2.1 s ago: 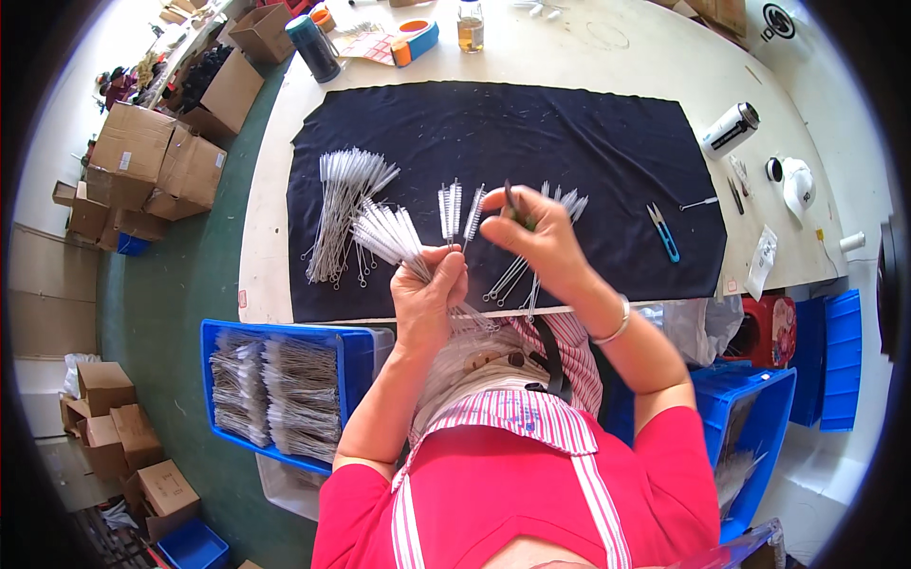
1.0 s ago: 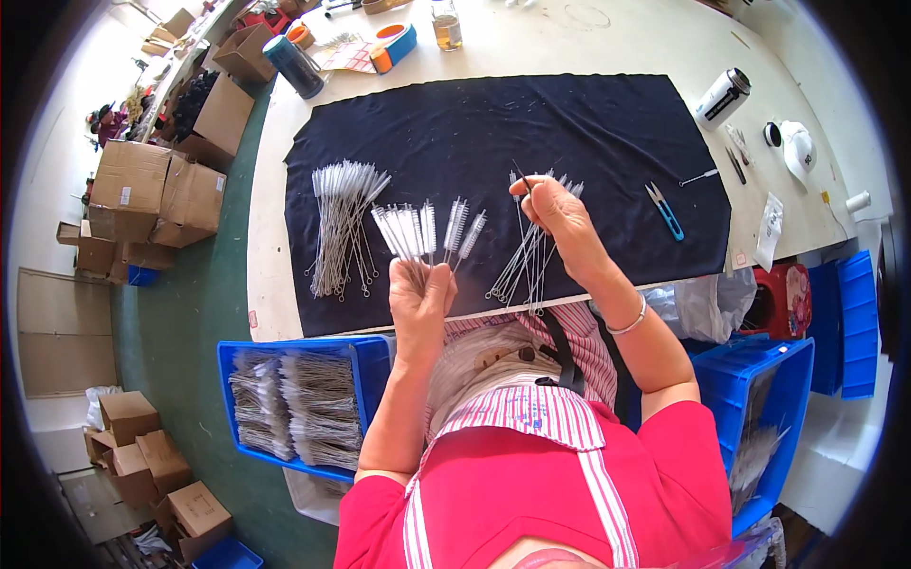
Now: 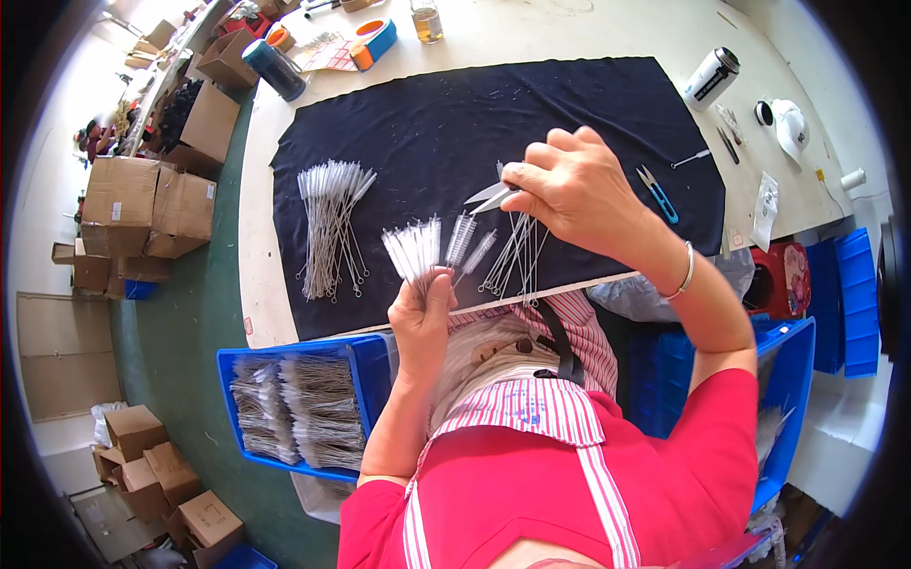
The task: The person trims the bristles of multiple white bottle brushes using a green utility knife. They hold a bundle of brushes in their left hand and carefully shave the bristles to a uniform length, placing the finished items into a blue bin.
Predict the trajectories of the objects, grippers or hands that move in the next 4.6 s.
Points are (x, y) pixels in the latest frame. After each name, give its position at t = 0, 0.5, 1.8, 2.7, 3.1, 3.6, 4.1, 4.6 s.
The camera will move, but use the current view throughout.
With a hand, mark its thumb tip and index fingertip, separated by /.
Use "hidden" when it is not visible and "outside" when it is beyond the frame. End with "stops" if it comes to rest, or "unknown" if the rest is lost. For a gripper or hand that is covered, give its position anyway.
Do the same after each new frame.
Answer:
green thread snips: (504, 192) (497, 201) (496, 205) (496, 214) (497, 207) (497, 223) (568, 175) (501, 173)
bundle of white bottle brushes: (423, 263) (429, 270) (423, 273) (421, 272) (417, 272) (427, 242) (402, 234) (410, 247)
left hand: (443, 276)/(447, 274) (443, 283)/(445, 281) (437, 286)/(443, 286) (434, 285)/(441, 285) (435, 282)/(437, 281) (451, 254)/(461, 255) (428, 251)/(432, 248) (443, 271)/(436, 263)
right hand: (510, 208)/(515, 175) (511, 212)/(528, 186) (511, 214)/(522, 187) (510, 225)/(525, 196) (509, 217)/(527, 189) (470, 224)/(467, 230) (547, 168)/(547, 172) (506, 188)/(510, 156)

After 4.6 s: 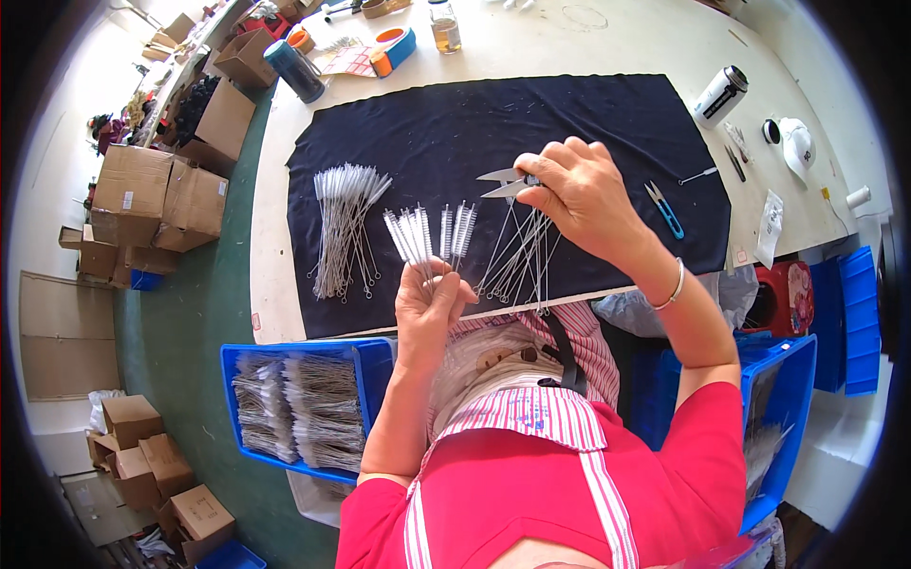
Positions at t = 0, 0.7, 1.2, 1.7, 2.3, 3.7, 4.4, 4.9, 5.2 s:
green thread snips: (515, 182) (496, 200) (497, 212) (498, 213) (503, 215) (509, 225) (498, 222) (579, 186) (566, 184)
bundle of white bottle brushes: (424, 250) (433, 259) (436, 265) (437, 266) (442, 269) (446, 272) (416, 246) (411, 241) (431, 236)
left hand: (455, 275)/(448, 267) (460, 288)/(455, 280) (462, 294)/(455, 285) (461, 293)/(454, 286) (463, 296)/(453, 290) (461, 298)/(454, 292) (454, 261)/(454, 262) (434, 250)/(447, 250) (429, 254)/(448, 254)
right hand: (520, 197)/(525, 167) (516, 212)/(515, 181) (516, 220)/(521, 194) (514, 217)/(528, 197) (517, 224)/(536, 198) (521, 227)/(540, 209) (471, 231)/(469, 221) (548, 181)/(549, 191) (549, 181)/(551, 178)

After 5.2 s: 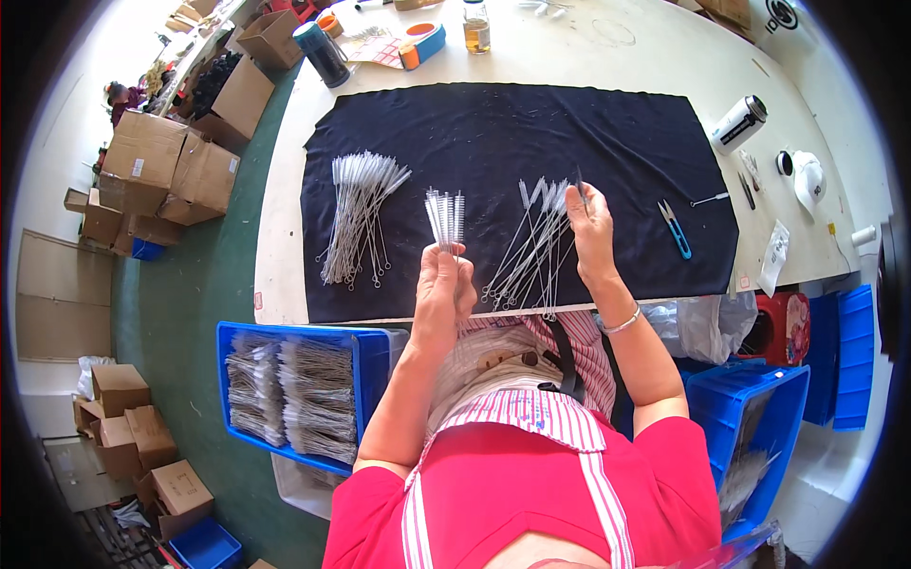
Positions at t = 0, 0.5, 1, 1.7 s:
green thread snips: (582, 193) (523, 179) (513, 200) (513, 217)
bundle of white bottle brushes: (447, 232) (454, 244) (465, 262) hidden
left hand: (443, 250)/(462, 251) (464, 267)/(457, 271) (466, 281)/(460, 285) unknown
right hand: (566, 189)/(567, 186) (534, 190)/(518, 193) (525, 211)/(530, 183) (528, 225)/(536, 205)

